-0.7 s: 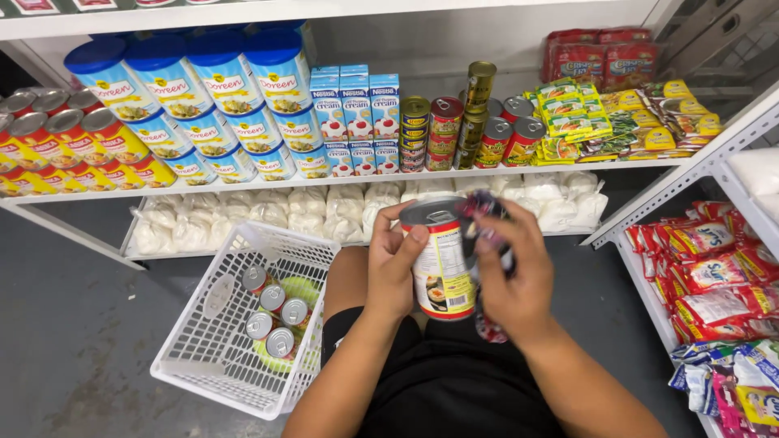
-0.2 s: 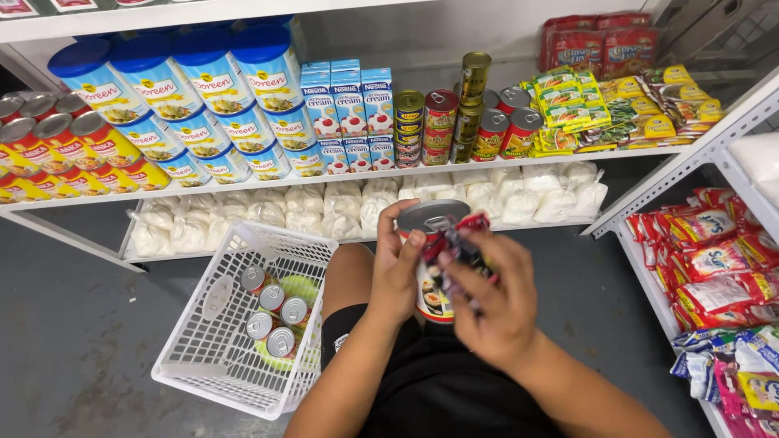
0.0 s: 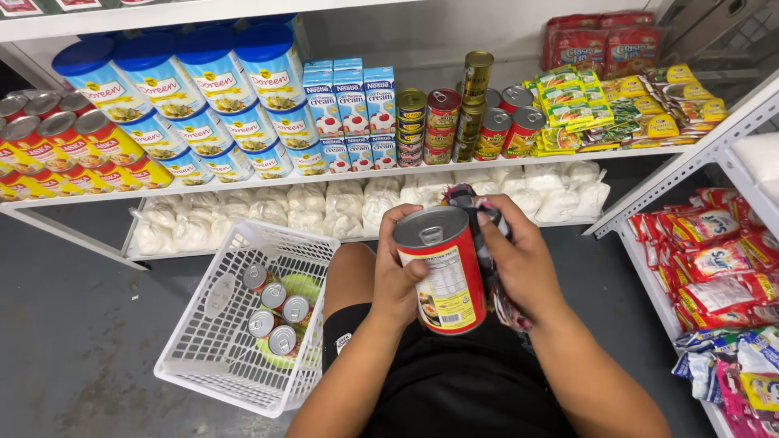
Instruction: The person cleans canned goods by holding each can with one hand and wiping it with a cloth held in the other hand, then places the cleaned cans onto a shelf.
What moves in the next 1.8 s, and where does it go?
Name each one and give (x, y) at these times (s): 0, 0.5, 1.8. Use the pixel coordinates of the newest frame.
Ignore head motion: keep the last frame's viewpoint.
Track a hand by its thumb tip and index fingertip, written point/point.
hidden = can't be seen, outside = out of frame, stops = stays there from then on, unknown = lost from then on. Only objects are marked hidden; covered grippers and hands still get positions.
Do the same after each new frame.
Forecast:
left hand: (418, 258)/(417, 210) (421, 243)/(424, 214) (431, 271)/(418, 210)
right hand: (482, 222)/(477, 208) (490, 243)/(487, 221) (479, 247)/(476, 228)

